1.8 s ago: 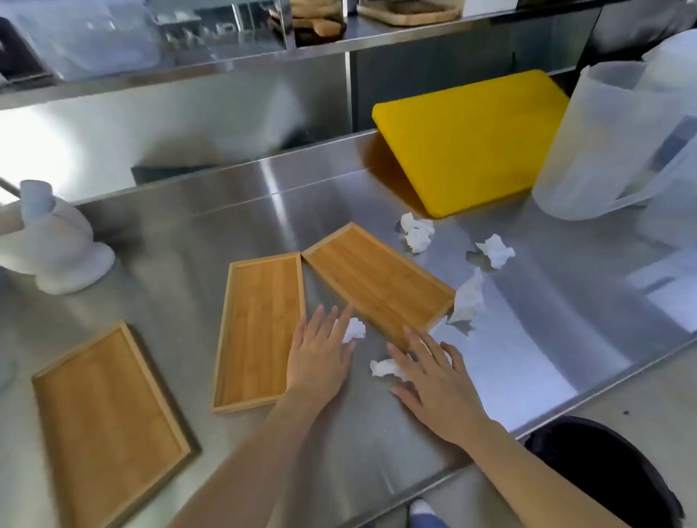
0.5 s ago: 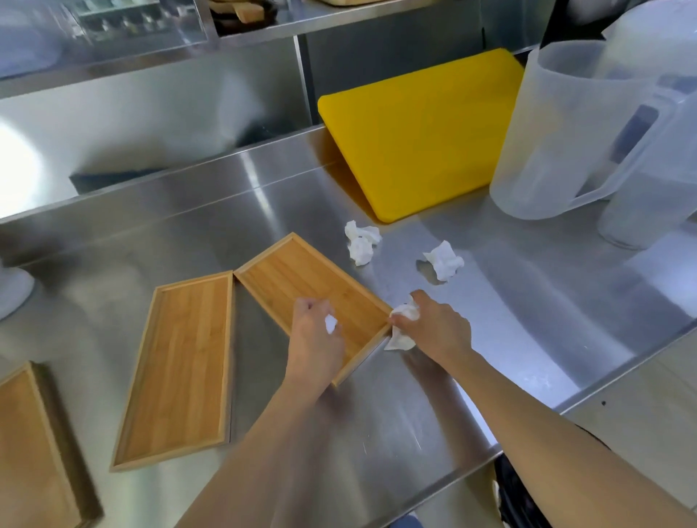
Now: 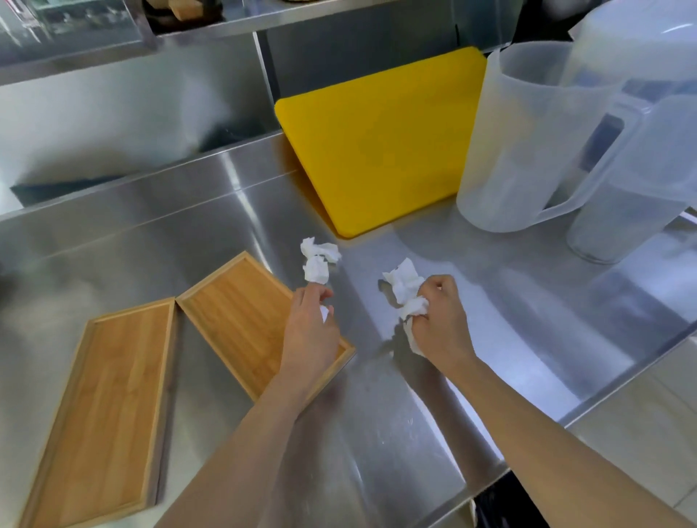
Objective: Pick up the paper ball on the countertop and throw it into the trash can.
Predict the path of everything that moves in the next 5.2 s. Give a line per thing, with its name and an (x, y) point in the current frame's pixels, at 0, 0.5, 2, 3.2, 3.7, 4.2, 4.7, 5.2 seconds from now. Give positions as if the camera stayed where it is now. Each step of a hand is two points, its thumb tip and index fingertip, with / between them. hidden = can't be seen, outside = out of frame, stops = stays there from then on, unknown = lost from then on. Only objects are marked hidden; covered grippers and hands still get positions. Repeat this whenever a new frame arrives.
long crumpled white paper ball: (413, 319) (389, 292) hidden hidden hidden hidden hidden hidden
crumpled white paper ball: (319, 259) (328, 249) (622, 478) (542, 507) hidden hidden hidden hidden
crumpled white paper ball: (404, 280) (404, 280) outside (572, 527) hidden hidden hidden hidden
left hand: (327, 304)/(332, 288) (334, 267)/(328, 226) (620, 470)/(614, 479) (541, 502)/(532, 501) (550, 518)/(548, 484) (622, 518)/(605, 469) (686, 466)/(650, 400) (449, 328)/(414, 275)
right hand: (412, 307)/(416, 303) (372, 296)/(385, 253) outside (570, 526)/outside (554, 519)/(584, 500) outside outside (563, 354)/(614, 263)

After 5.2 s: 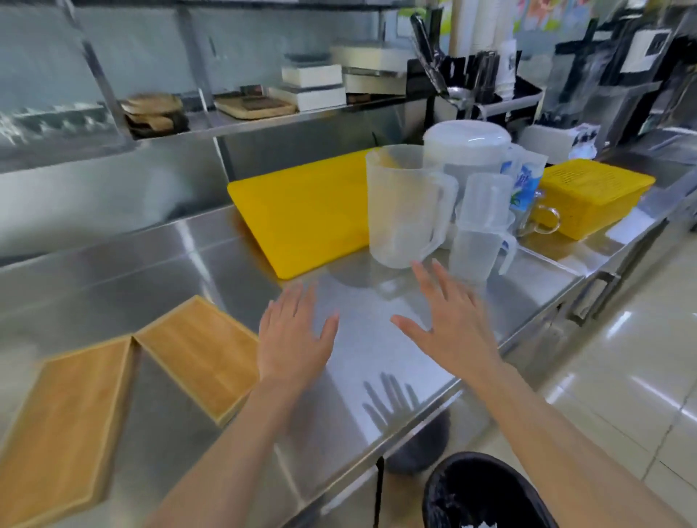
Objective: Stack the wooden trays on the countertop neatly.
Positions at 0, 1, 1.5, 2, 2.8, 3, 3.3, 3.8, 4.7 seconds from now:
rectangular wooden tray: (205, 355) (205, 355) (211, 356) (224, 354) (152, 350) (99, 378) (5, 423) outside outside
left hand: (332, 310)/(312, 281) (163, 358)/(131, 355) (191, 341)/(190, 359) (197, 364)/(196, 380) (119, 360)/(129, 368) (79, 388)/(90, 388) outside/(18, 441) outside outside
right hand: (392, 311)/(414, 257) (221, 341)/(242, 297) (222, 356)/(246, 333) (247, 338)/(251, 340) (200, 338)/(210, 345) (169, 365)/(176, 379) (118, 397)/(127, 418) (97, 416)/(105, 436) (98, 414)/(118, 429)

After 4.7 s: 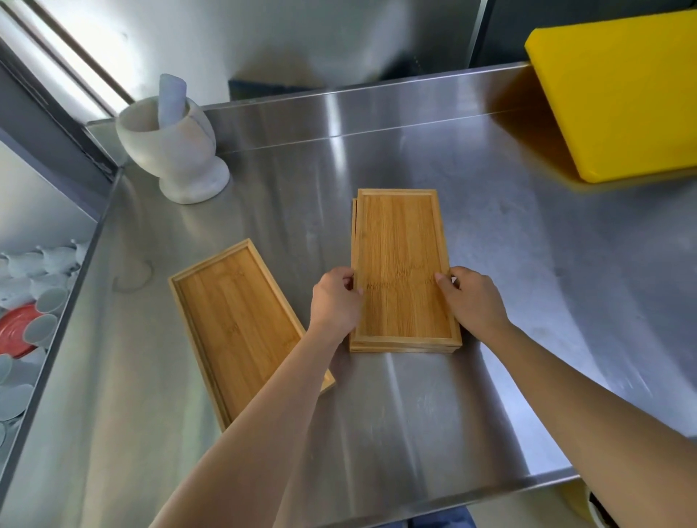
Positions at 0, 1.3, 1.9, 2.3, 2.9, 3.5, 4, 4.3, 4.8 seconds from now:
rectangular wooden tray: (403, 267) (420, 342) (420, 342) (420, 342) (420, 342) (420, 342) (404, 345) stops
rectangular wooden tray: (246, 330) (252, 335) (249, 306) (361, 243) (404, 257) stops
left hand: (355, 285)/(358, 271) (207, 351)/(195, 360) (195, 321)/(194, 335) (316, 259)/(328, 236) (363, 284)/(358, 252) (357, 278)/(359, 279) (369, 281)/(369, 280) (362, 365)/(334, 304) (356, 350)/(350, 338)
right hand: (436, 271)/(445, 291) (286, 320)/(303, 311) (292, 291)/(300, 297) (402, 246)/(409, 257) (445, 263)/(451, 273) (442, 264)/(444, 282) (436, 277)/(424, 271) (432, 360)/(448, 287) (438, 342)/(445, 301)

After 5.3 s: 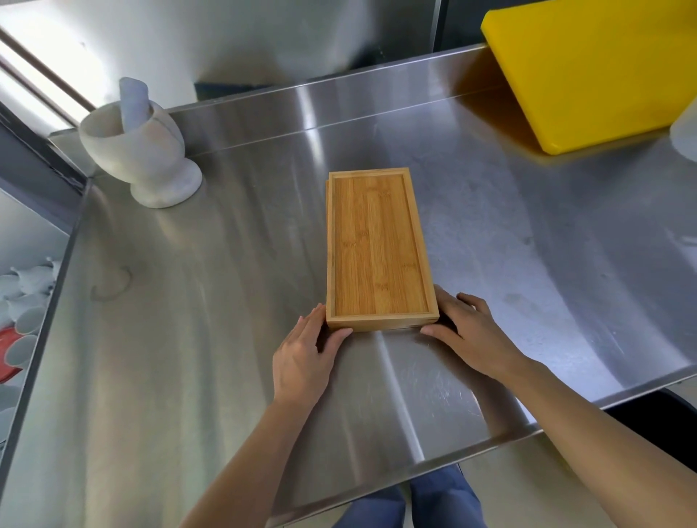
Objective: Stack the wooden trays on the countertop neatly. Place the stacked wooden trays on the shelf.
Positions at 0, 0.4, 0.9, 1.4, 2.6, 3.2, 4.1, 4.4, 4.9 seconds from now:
rectangular wooden tray: (382, 324) (382, 324) (382, 324) (382, 323) (384, 332) (387, 327) (387, 71) outside outside
rectangular wooden tray: (382, 329) (382, 329) (382, 329) (382, 329) (384, 338) (387, 334) (388, 78) outside outside
rectangular wooden tray: (377, 244) (378, 244) (376, 242) (376, 243) (371, 248) (370, 246) outside outside outside
left hand: (345, 328)/(329, 306) (337, 327)/(329, 313) (331, 328)/(327, 305) (339, 250)/(334, 270) (332, 267)/(334, 285) (328, 260)/(324, 255) outside/(312, 2) outside outside
right hand: (421, 322)/(421, 284) (427, 320)/(420, 284) (433, 315)/(423, 288) (413, 252)/(408, 263) (423, 269)/(409, 269) (426, 260)/(413, 251) outside outside outside

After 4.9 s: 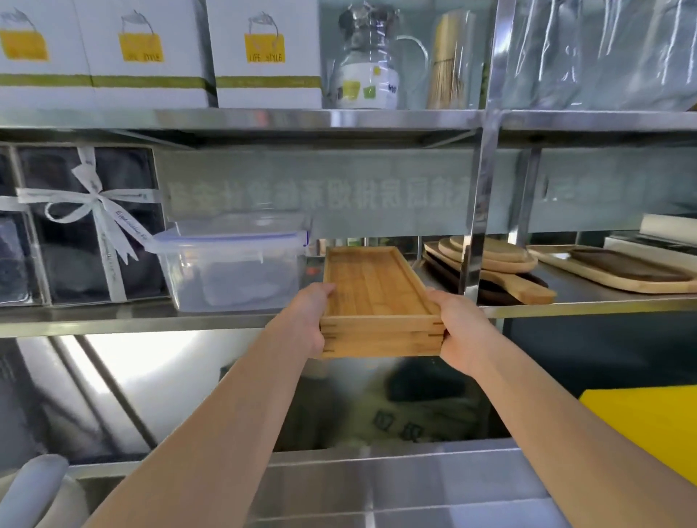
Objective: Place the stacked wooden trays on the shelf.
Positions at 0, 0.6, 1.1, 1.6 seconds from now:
rectangular wooden tray: (382, 337) (377, 325) (378, 323) (377, 302)
rectangular wooden tray: (382, 351) (376, 338) (378, 336) (377, 314)
rectangular wooden tray: (375, 283) (368, 278) (368, 279) (368, 266)
left hand: (340, 283)/(334, 298) (346, 334)/(334, 310) (338, 321)/(331, 307) (337, 299)/(330, 301)
right hand: (425, 288)/(417, 293) (419, 273)/(414, 281) (421, 326)/(411, 309) (421, 303)/(413, 308)

